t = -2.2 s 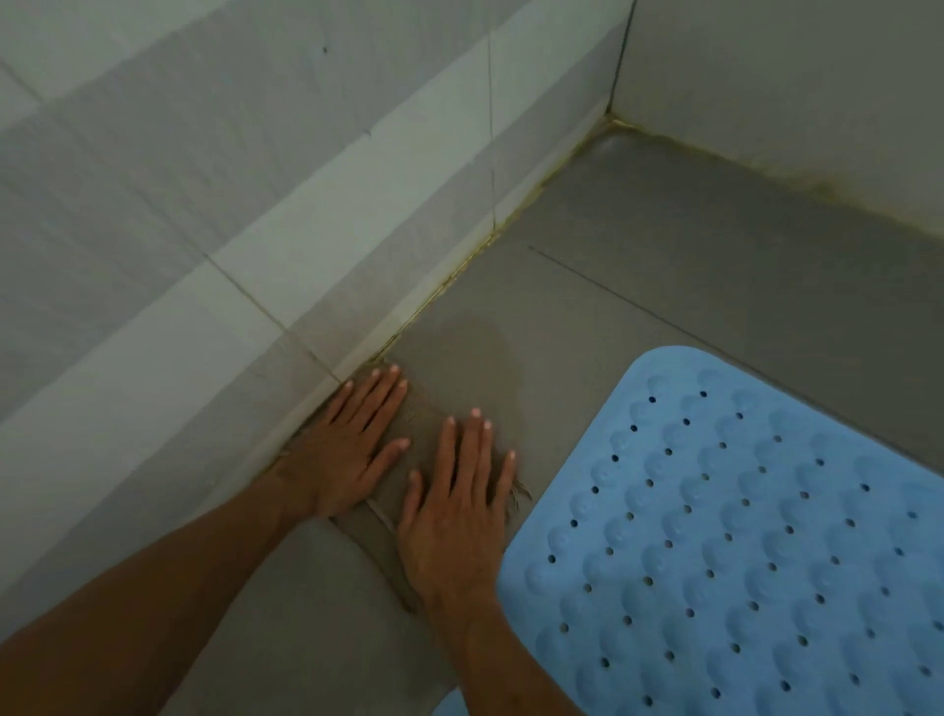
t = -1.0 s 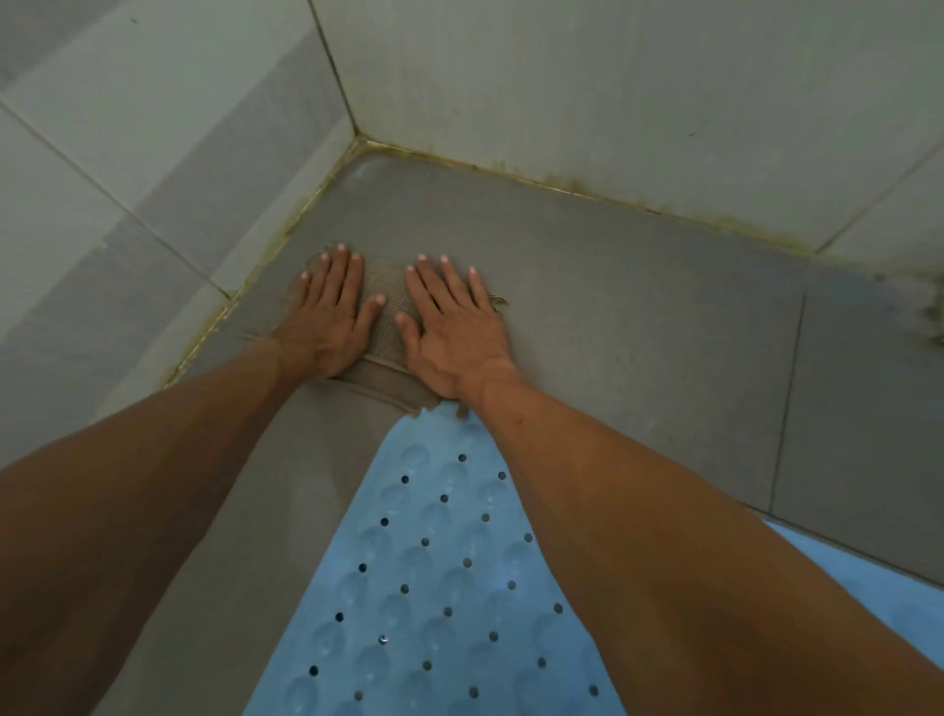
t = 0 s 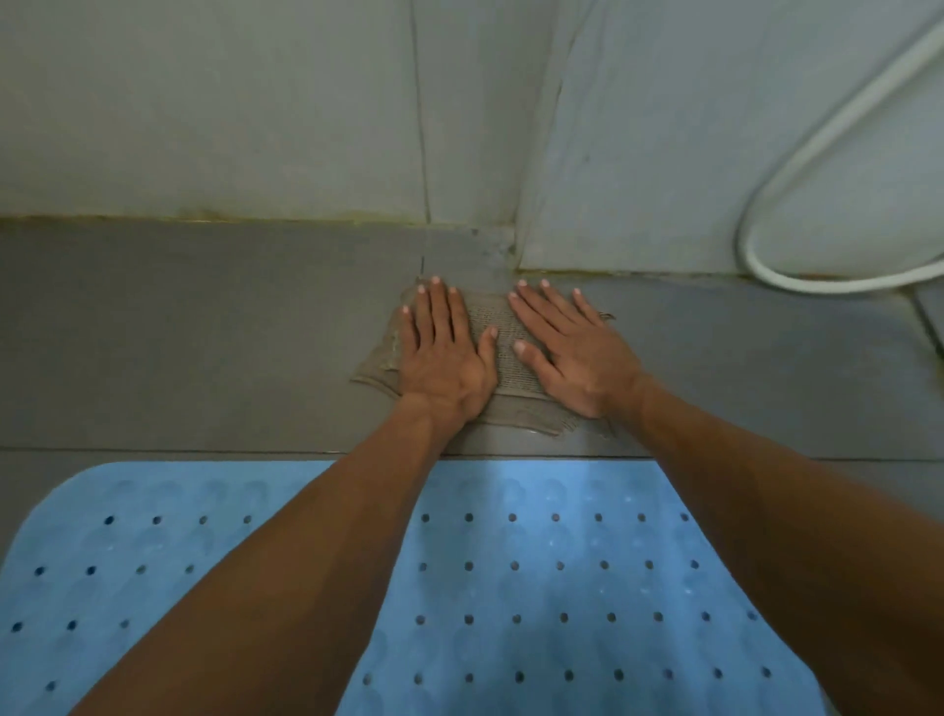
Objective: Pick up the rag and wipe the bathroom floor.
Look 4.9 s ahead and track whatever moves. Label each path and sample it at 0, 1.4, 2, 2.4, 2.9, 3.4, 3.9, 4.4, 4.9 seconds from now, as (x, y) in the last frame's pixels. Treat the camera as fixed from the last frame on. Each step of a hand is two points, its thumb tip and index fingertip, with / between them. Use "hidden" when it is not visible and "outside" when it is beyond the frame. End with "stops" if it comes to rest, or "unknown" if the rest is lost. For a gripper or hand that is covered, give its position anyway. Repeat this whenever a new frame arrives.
brown rag: (494, 360) (919, 588) outside outside outside outside outside hidden hidden
left hand: (487, 325)/(446, 288) (920, 593)/(844, 520) outside/(887, 647) outside/(877, 639) outside outside outside unknown
right hand: (521, 342)/(516, 294) outside/(934, 520) outside outside outside outside outside unknown

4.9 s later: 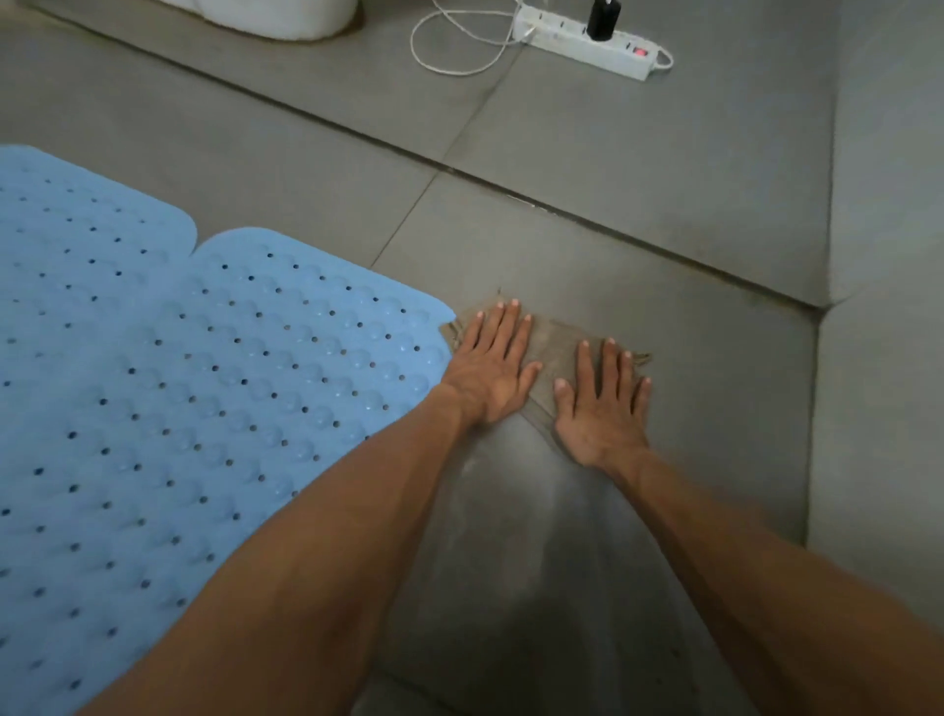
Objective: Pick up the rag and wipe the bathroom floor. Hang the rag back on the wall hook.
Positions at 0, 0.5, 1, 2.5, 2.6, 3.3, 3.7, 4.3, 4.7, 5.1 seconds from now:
brown rag: (546, 366) (538, 423) (522, 476) (506, 486) (491, 526) outside outside hidden hidden hidden
left hand: (535, 362)/(523, 315) (522, 427)/(508, 372) (509, 490)/(490, 423) (493, 507)/(513, 440) (480, 554)/(501, 481) outside outside unknown
right hand: (563, 379)/(588, 346) (558, 431)/(581, 389) (548, 481)/(570, 430) (536, 498)/(561, 449) (527, 539)/(551, 486) outside outside unknown

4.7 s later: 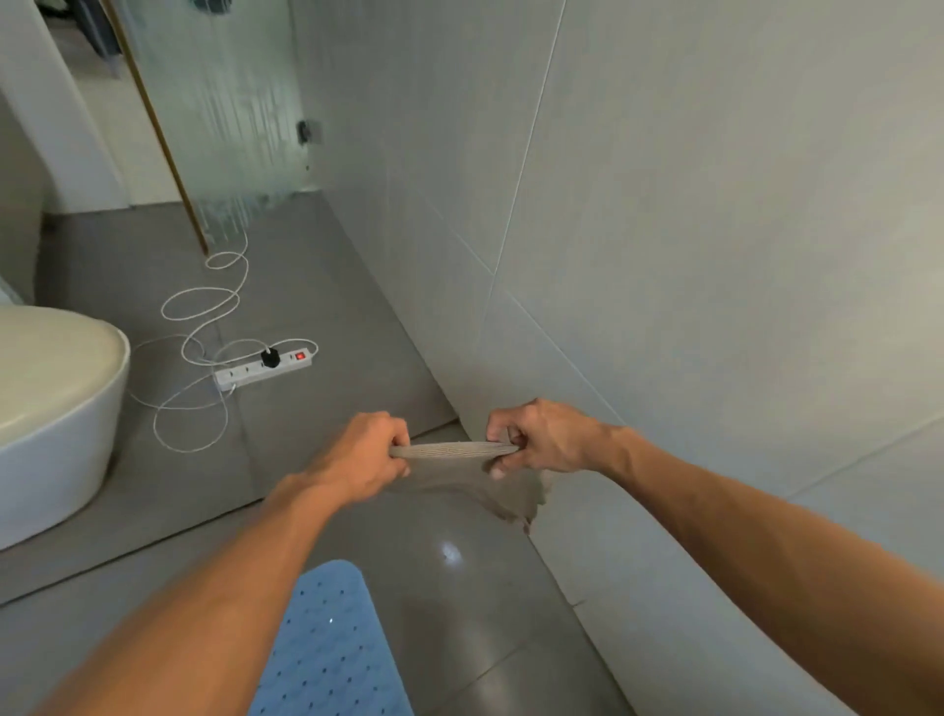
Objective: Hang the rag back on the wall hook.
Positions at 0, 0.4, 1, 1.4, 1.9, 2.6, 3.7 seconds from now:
brown rag: (457, 475) (507, 347) (613, 150) (388, 151) (176, 175) hidden hidden
left hand: (406, 469)/(405, 458) (456, 336)/(451, 314) (550, 111)/(536, 91) (333, 138)/(309, 134) (92, 161)/(58, 193) unknown
right hand: (493, 473)/(496, 444) (560, 327)/(574, 330) (668, 130)/(700, 122) (434, 128)/(450, 141) (210, 140)/(228, 142) unknown

